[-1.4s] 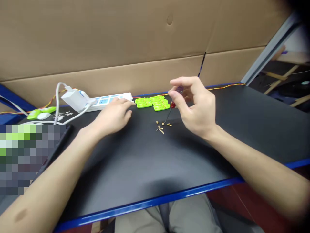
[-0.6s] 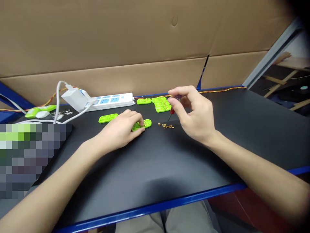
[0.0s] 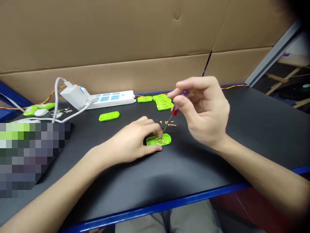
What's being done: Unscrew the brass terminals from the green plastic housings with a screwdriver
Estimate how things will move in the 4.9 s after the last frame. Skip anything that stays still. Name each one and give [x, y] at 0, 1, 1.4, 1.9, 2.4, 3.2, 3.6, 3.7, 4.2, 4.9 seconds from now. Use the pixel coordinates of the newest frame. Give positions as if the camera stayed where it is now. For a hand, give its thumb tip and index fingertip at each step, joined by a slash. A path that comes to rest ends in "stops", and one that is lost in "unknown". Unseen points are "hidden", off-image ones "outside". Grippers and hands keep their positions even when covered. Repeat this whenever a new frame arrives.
screwdriver with red and purple handle: [174, 111] [172, 117] [171, 118] [171, 119] [171, 117] [172, 118] [173, 116] [171, 117] [170, 116] [170, 119]
left hand: [160, 146]/[159, 140] [165, 147]/[162, 142] [165, 147]/[162, 141] [164, 146]/[161, 141] [164, 146]/[161, 140] [162, 148]/[163, 140] [162, 147]/[164, 139] stops
right hand: [177, 100]/[178, 88] [172, 108]/[171, 97] [171, 111]/[171, 99] [170, 113]/[172, 102] [173, 108]/[168, 98] [173, 109]/[166, 106] [174, 106]/[167, 102] [167, 111]/[164, 104] [170, 110]/[167, 94] [167, 114]/[165, 106]

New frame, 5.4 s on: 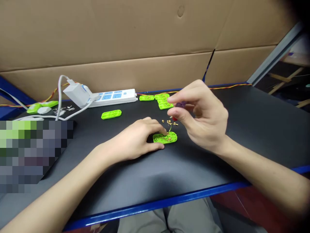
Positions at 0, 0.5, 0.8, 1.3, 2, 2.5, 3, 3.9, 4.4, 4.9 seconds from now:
screwdriver with red and purple handle: [174, 118] [175, 115] [178, 112] [176, 114] [178, 113] [177, 112] [177, 112] [175, 114] [174, 115] [171, 120]
green plastic housing: [165, 138] [165, 138] [165, 138] [165, 138] [165, 138] [166, 138] [166, 138] [161, 132] stops
left hand: [165, 146]/[167, 137] [165, 146]/[167, 137] [165, 145]/[167, 137] [165, 146]/[167, 138] [165, 146]/[167, 137] [165, 146]/[167, 137] [165, 146]/[167, 137] [161, 139]/[162, 131] stops
right hand: [173, 110]/[169, 104] [176, 103]/[173, 96] [181, 98]/[179, 96] [176, 103]/[174, 97] [187, 98]/[177, 93] [178, 102]/[172, 93] [178, 103]/[172, 86] [176, 106]/[173, 93] [176, 107]/[172, 96] [170, 114]/[162, 103]

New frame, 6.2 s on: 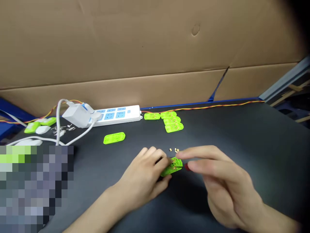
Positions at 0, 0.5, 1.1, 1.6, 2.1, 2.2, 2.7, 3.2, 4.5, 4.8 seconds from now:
screwdriver with red and purple handle: [187, 166] [188, 163] [188, 160] [187, 162] [184, 159] [188, 158] [190, 159] [189, 165] [193, 159] [191, 158]

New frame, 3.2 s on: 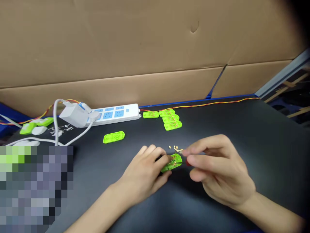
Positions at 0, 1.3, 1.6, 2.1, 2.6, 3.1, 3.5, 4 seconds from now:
screwdriver with red and purple handle: [188, 162] [192, 156] [191, 156] [189, 157] [191, 157] [188, 156] [194, 149] [189, 138]
left hand: [169, 171]/[169, 165] [169, 171]/[171, 163] [169, 171]/[171, 163] [169, 170]/[171, 163] [169, 171]/[170, 164] [169, 171]/[170, 165] [169, 169]/[171, 162] [165, 166]/[168, 155]
right hand: [191, 168]/[186, 162] [199, 158]/[199, 150] [196, 159]/[195, 150] [197, 161]/[195, 152] [197, 159]/[193, 149] [191, 156]/[194, 145] [197, 148]/[200, 134] [195, 133]/[198, 127]

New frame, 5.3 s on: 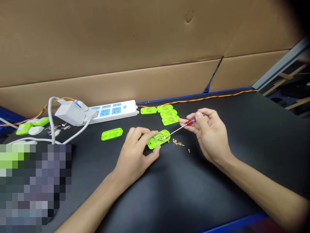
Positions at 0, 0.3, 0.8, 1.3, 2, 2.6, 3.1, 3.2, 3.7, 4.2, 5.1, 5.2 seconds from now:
screwdriver with red and purple handle: [189, 123] [187, 125] [185, 126] [193, 121] [191, 129] [190, 132] [193, 134] [192, 136] [194, 133] [199, 129] stops
green plastic housing: [159, 139] [160, 141] [161, 141] [156, 136] [164, 139] [156, 134] [130, 142] [126, 144] [129, 148] stops
left hand: [157, 143]/[158, 133] [158, 145]/[160, 134] [158, 145]/[161, 134] [154, 142]/[157, 128] [160, 146]/[168, 135] [156, 140]/[157, 129] [133, 147]/[128, 136] [129, 150]/[125, 139] [163, 169]/[166, 163] [199, 183]/[198, 185] [165, 146]/[163, 147] [158, 141]/[155, 140]
right hand: [197, 112]/[199, 113] [194, 114]/[196, 114] [188, 116]/[189, 119] [201, 111]/[203, 110] [203, 123]/[211, 120] [193, 130]/[200, 121] [195, 132]/[196, 120] [193, 132]/[191, 122] [195, 129]/[194, 119] [199, 123]/[198, 115] [199, 125]/[200, 117] [201, 125]/[203, 117]

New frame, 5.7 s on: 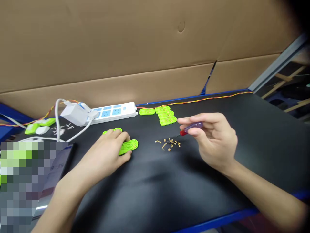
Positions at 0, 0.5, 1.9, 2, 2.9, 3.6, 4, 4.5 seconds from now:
screwdriver with red and purple handle: [183, 133] [184, 131] [185, 130] [186, 131] [188, 131] [187, 130] [190, 128] [193, 124]
green plastic housing: [127, 147] [157, 136] [112, 136] [113, 136] [115, 131] [112, 133] stops
green plastic housing: [147, 111] [147, 111] [147, 111] [147, 111] [147, 111] [140, 125] [150, 143] [175, 154]
left hand: [130, 150]/[130, 144] [154, 141]/[161, 134] [117, 140]/[116, 136] [118, 139]/[118, 136] [125, 131]/[123, 127] [143, 128]/[141, 126] [157, 148]/[154, 144] [176, 160]/[177, 157]
right hand: [187, 130]/[192, 121] [186, 132]/[192, 121] [188, 129]/[192, 121] [188, 129]/[192, 122] [188, 128]/[190, 121] [188, 126]/[191, 119] [192, 124]/[195, 116] [196, 116]/[199, 110]

